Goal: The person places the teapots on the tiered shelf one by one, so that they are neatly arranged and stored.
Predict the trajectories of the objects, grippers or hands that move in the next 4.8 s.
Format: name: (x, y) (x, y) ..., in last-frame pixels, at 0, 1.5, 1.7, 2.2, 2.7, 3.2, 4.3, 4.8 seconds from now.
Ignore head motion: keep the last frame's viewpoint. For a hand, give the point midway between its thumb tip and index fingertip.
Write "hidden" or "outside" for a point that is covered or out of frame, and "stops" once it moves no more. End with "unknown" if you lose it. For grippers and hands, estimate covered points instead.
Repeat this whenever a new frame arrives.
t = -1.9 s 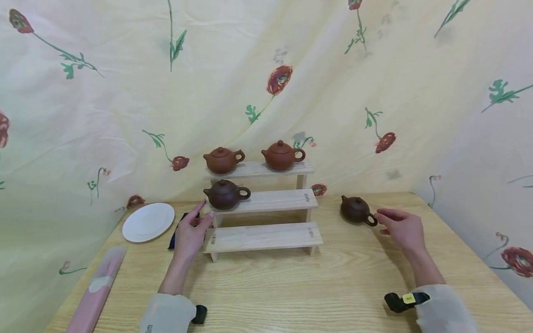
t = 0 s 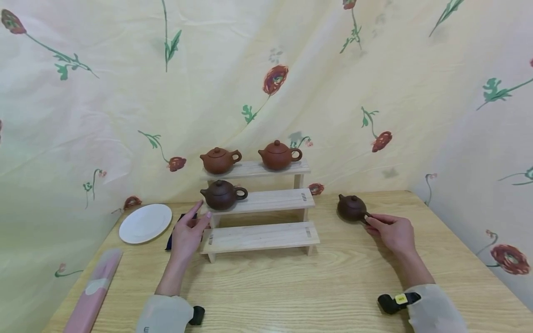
dark brown clay teapot: (351, 208) (347, 200) (345, 200) (344, 194) (335, 187) (323, 184) (293, 185) (285, 188)
right hand: (377, 217) (376, 206) (375, 204) (374, 200) (366, 190) (354, 185) (324, 183) (316, 185)

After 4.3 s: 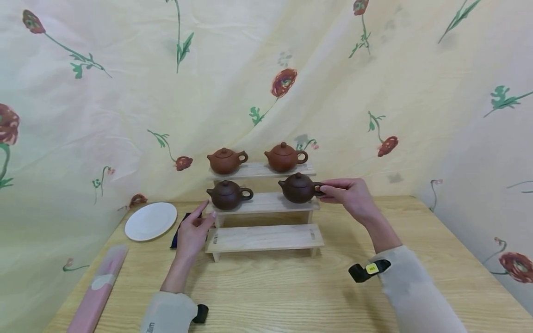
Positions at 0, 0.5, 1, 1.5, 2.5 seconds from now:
dark brown clay teapot: (298, 188) (290, 190) stops
right hand: (330, 187) (322, 188) stops

